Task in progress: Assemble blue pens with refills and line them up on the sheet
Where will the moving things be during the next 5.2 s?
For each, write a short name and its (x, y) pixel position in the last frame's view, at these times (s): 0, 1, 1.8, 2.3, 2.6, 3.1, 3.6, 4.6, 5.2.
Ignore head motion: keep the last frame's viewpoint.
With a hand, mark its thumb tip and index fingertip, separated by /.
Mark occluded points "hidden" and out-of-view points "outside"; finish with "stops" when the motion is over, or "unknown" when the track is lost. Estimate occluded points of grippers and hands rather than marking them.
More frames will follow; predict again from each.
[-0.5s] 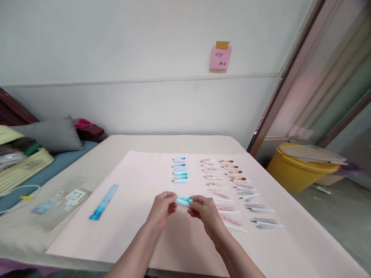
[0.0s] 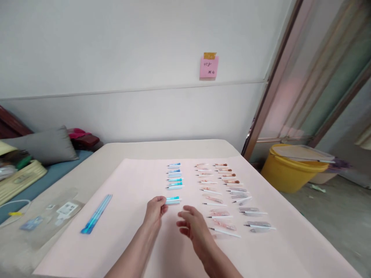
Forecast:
turquoise pen with white refill: (173, 200) hidden (174, 192) stops
light blue pen barrel: (99, 215) (99, 215) (99, 215) (99, 215) (99, 215) (106, 222) (118, 213) (165, 206) (166, 205)
right hand: (182, 212)/(183, 206) (177, 221)/(175, 218) (173, 224)/(171, 223) (174, 223)/(172, 222) (172, 223)/(171, 223) (172, 224)/(171, 224) (172, 224)/(170, 224) (173, 213)/(173, 223) (174, 214)/(175, 223)

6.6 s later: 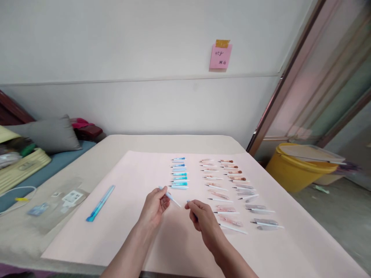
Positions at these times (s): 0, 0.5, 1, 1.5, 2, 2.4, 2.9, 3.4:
light blue pen barrel: (169, 196) (163, 193) (170, 196) (171, 195) (174, 200) (169, 206) (176, 206) (173, 211)
white refill with blue end piece: (185, 205) (187, 200) (189, 194) (181, 196) (186, 193) (197, 186) stops
left hand: (167, 187)/(165, 191) (164, 186)/(162, 190) (170, 190)/(168, 193) (171, 192)/(172, 193) (173, 193)/(173, 195) (173, 202)/(168, 199) (191, 211)/(192, 212) (175, 197)/(174, 195)
right hand: (189, 201)/(186, 209) (199, 204)/(197, 200) (198, 200)/(198, 199) (190, 201)/(191, 200) (194, 196)/(195, 195) (205, 192)/(206, 191) (207, 193)/(206, 192) (205, 195)/(205, 194)

